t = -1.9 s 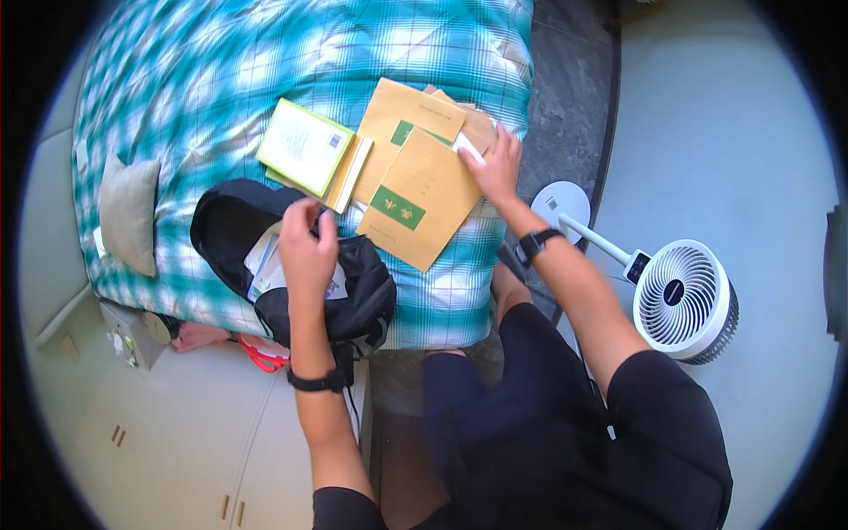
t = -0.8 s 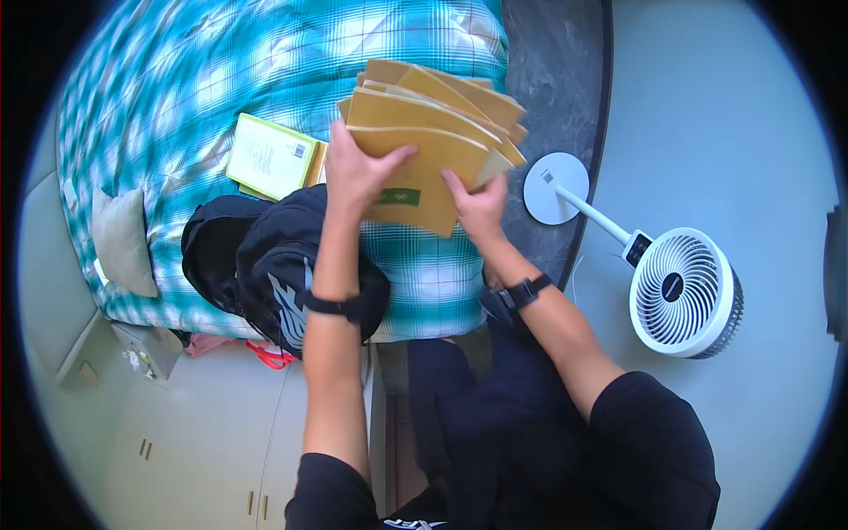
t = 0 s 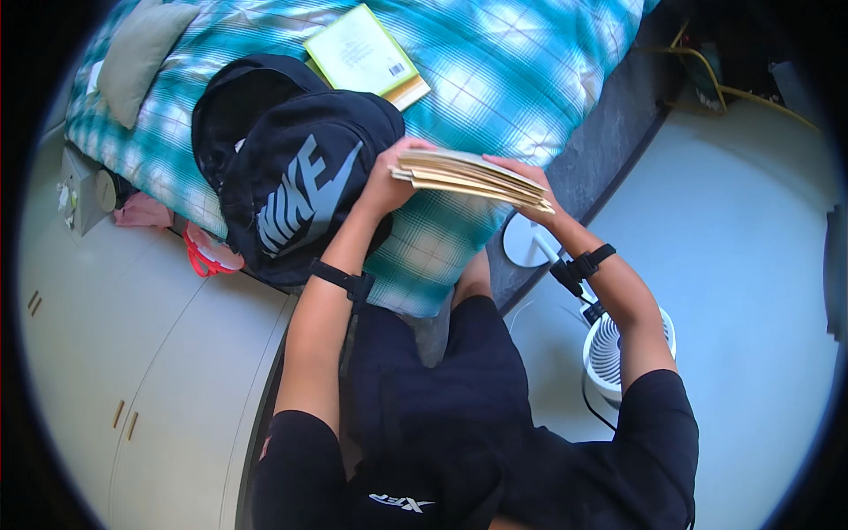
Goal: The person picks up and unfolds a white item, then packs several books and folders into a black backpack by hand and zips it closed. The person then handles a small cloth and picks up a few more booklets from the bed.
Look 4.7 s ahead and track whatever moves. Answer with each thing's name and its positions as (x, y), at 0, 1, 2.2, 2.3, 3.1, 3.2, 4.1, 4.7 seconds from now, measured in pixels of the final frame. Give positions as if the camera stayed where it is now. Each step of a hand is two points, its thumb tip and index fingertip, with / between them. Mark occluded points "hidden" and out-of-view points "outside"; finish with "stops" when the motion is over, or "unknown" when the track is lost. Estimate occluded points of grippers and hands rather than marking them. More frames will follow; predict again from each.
stack of tan notebooks: (470, 179) (469, 176) (363, 192) (345, 205) hidden hidden (331, 301) (302, 275)
black Nike backpack: (294, 170) (294, 170) (266, 245) (270, 248) (312, 326) (319, 329) (297, 275) (276, 250)
left hand: (437, 167)/(432, 148) (421, 188)/(427, 146) (363, 324)/(342, 305) (368, 329)/(346, 310) (395, 410)/(378, 396) (397, 409)/(382, 396) (268, 304)/(276, 299) (260, 251)/(263, 260)
right hand: (492, 183)/(487, 154) (484, 194)/(496, 162) (436, 221)/(440, 191) (411, 222)/(409, 189) (342, 286)/(335, 274) (342, 294)/(334, 282) (365, 355)/(348, 339) (287, 391)/(311, 368)

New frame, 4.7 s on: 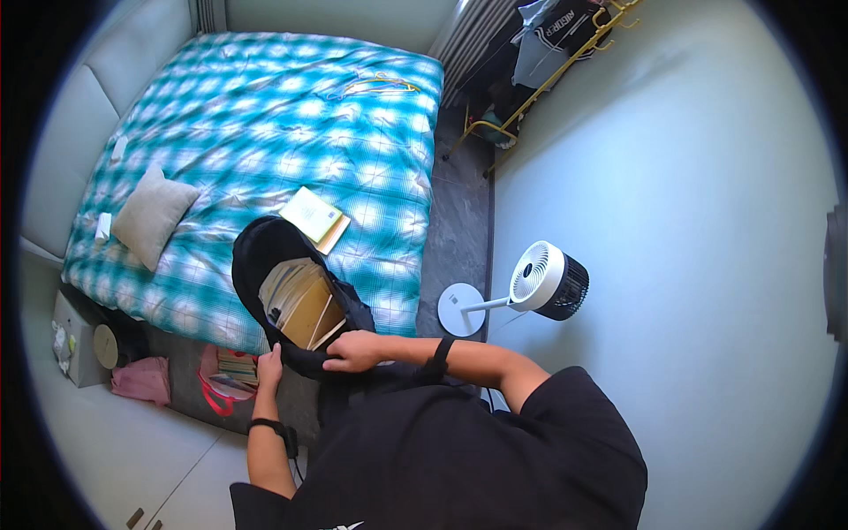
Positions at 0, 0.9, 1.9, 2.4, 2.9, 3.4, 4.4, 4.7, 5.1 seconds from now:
stack of tan notebooks: (315, 319) (370, 346) hidden hidden hidden hidden hidden hidden hidden
black Nike backpack: (299, 294) (362, 334) (360, 343) (336, 359) (341, 348) (348, 344) (307, 393) (258, 418) (169, 458)
left hand: (277, 340)/(278, 357) (349, 381)/(343, 394) (367, 380)/(356, 381) (305, 422)/(297, 418) (330, 367)/(320, 363) (340, 390)/(334, 385) (315, 416)/(285, 402) (279, 443)/(279, 445) (238, 443)/(247, 446)
right hand: (326, 365)/(339, 357) (391, 384)/(387, 370) (373, 369)/(384, 361) (378, 305)/(388, 308) (366, 315)/(374, 323) (363, 298)/(371, 296) (316, 376)/(316, 356) (282, 395)/(286, 379) (176, 415)/(177, 399)

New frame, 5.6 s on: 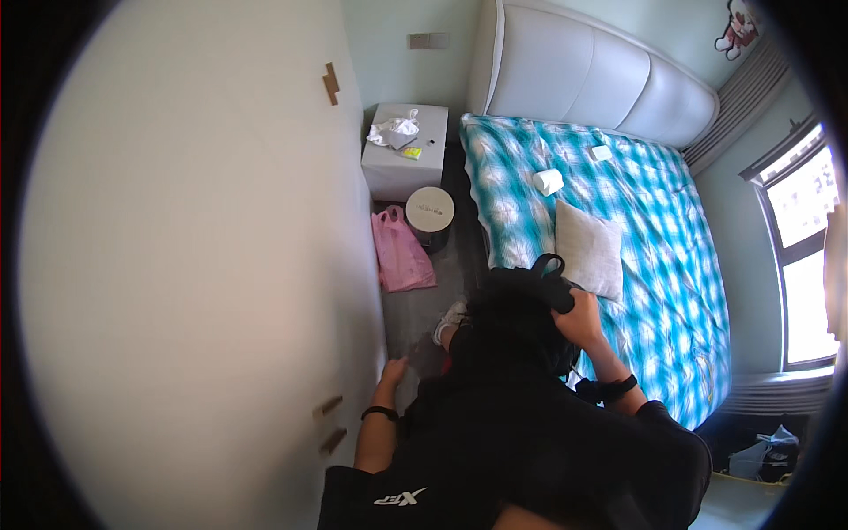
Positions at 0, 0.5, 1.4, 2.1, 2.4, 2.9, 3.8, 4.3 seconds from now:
black Nike backpack: (519, 318) (567, 194) (531, 156) (531, 156) (531, 156) (549, 182) (540, 134) (525, 61)
crumpled white plastic bag: (394, 131) (394, 131) (394, 131) (394, 131) (394, 131) (390, 119) (389, 93) (388, 68)
left hand: (409, 352)/(404, 350) (420, 261)/(415, 271) (411, 163)/(394, 162) (417, 144)/(416, 132) (421, 143)/(407, 124) (392, 144)/(385, 139) (402, 146)/(398, 145) (400, 152)/(396, 157)
right hand: (557, 303)/(565, 298) (615, 197)/(620, 189) (465, 142)/(470, 151) (440, 122)/(447, 119) (445, 126)/(451, 120) (576, 198)/(579, 173) (593, 116)/(598, 121) (583, 18)/(575, 12)

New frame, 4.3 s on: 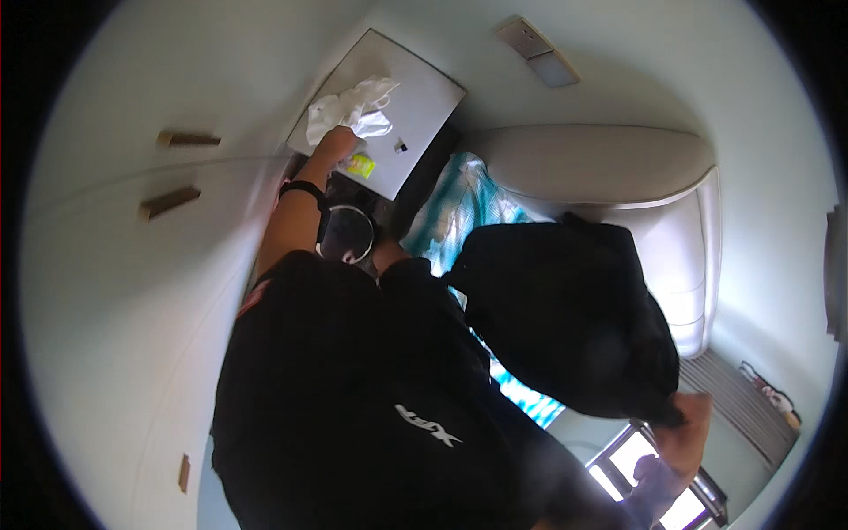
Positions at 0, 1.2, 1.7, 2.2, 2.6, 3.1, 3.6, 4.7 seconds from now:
black Nike backpack: (567, 315) (428, 59) (390, 87) (450, 31) (420, 44) (449, 38) (421, 61) (416, 78)
small gray cloth: (354, 148) hidden hidden hidden (391, 127) (411, 96) (405, 89) (353, 165)
left hand: (355, 142)/(349, 141) (303, 358)/(305, 358) (327, 253)/(324, 246) (385, 185)/(390, 176) (384, 66)/(375, 90) (422, 40)/(404, 57) (435, 49)/(406, 54) (363, 149)/(366, 139)
right hand: (655, 421)/(673, 397) outside (414, 42)/(409, 28) outside outside outside (512, 83)/(524, 75) (391, 153)/(395, 145)

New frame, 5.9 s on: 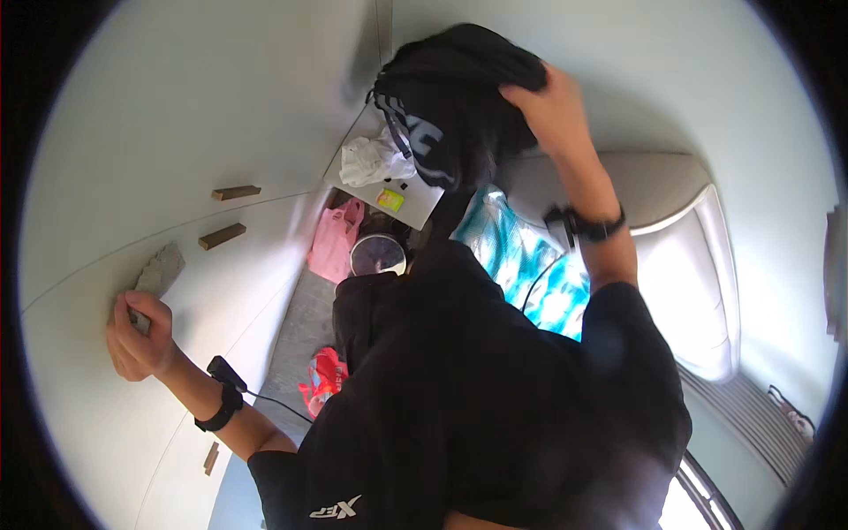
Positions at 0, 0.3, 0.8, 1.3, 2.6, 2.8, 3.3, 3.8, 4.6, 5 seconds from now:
black Nike backpack: (457, 106) (515, 186) (488, 191) (484, 193) (459, 195) stops
small gray cloth: (158, 276) (163, 283) (159, 280) (168, 270) (163, 283) (156, 294) (171, 302) (347, 387) (362, 435) (378, 462)
small black and silver adapter: (403, 185) (403, 185) (403, 185) (403, 185) (389, 194) (398, 174) (384, 136) hidden hidden hidden
left hand: (118, 293)/(117, 298) (129, 301)/(128, 306) (122, 288)/(123, 295) (128, 277)/(125, 289) (132, 288)/(114, 313) (132, 300)/(118, 322) (139, 318)/(132, 315) (354, 381)/(350, 374) (351, 435)/(345, 424) (389, 467)/(394, 464)
right hand: (506, 85)/(510, 68) (562, 203)/(566, 181) (529, 187)/(532, 177) (507, 178)/(512, 181) (383, 194)/(388, 197) (391, 176)/(396, 181) (381, 210)/(388, 211) (342, 409)/(348, 384) (375, 448)/(379, 442) (369, 465)/(388, 461)

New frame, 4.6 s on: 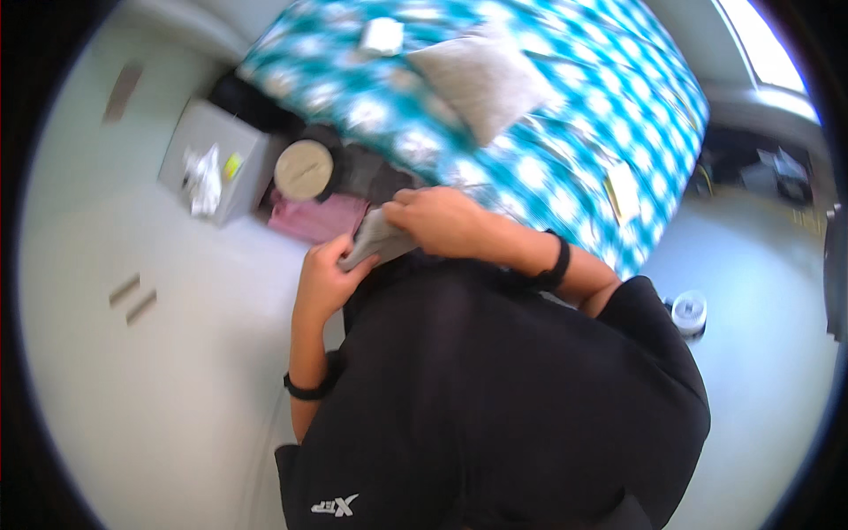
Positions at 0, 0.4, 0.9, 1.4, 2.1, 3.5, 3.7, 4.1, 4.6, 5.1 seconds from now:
small gray cloth: (378, 238) (450, 230) (497, 279) (522, 268) (461, 192) (463, 115) (478, 140) (531, 233) (579, 276) (537, 259)
left hand: (374, 255)/(347, 257) (439, 211)/(440, 202) (504, 257)/(503, 250) (506, 284)/(498, 277) (474, 181)/(469, 187) (487, 96)/(481, 103) (492, 120)/(489, 123) (540, 238)/(537, 232) (579, 283)/(587, 277) (542, 271)/(537, 258)
right hand: (418, 225)/(401, 216) (479, 251)/(477, 216) (527, 290)/(528, 279) (551, 248)/(548, 249) (536, 162)/(547, 157) (464, 255)/(460, 264) (468, 283)/(462, 289) (535, 293)/(530, 296) (574, 284)/(574, 282) (595, 231)/(593, 234)

